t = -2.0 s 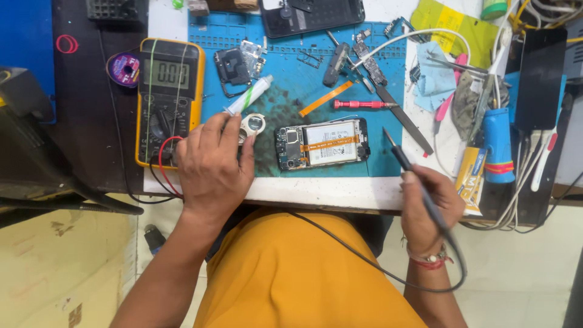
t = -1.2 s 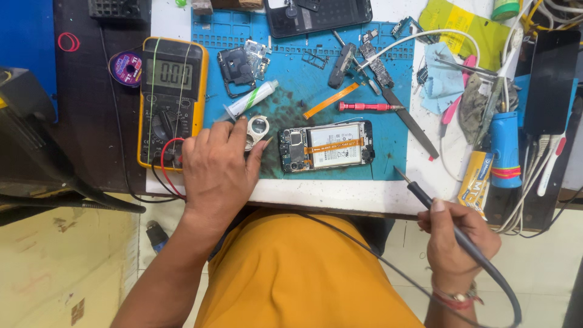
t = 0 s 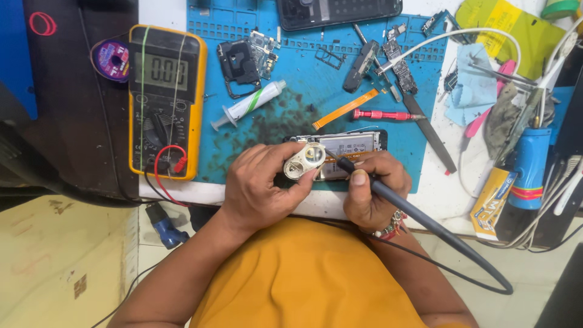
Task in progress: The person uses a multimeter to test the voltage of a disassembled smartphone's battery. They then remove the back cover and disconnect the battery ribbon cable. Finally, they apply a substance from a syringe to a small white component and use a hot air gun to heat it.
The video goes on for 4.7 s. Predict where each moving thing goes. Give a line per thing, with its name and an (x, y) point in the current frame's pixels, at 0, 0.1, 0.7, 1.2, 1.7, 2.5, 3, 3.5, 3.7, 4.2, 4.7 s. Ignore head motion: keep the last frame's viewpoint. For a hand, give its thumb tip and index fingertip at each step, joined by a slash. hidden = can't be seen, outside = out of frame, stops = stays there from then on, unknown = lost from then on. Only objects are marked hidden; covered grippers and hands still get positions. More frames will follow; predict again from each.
dark gray corded soldering iron: (384, 191) (383, 193) (381, 194) (379, 193) (377, 193) (369, 203) stops
right hand: (359, 171)/(365, 165) (356, 172)/(364, 167) (351, 171)/(361, 166) (351, 171)/(360, 166) (349, 170)/(358, 165) (340, 180)/(350, 171) stops

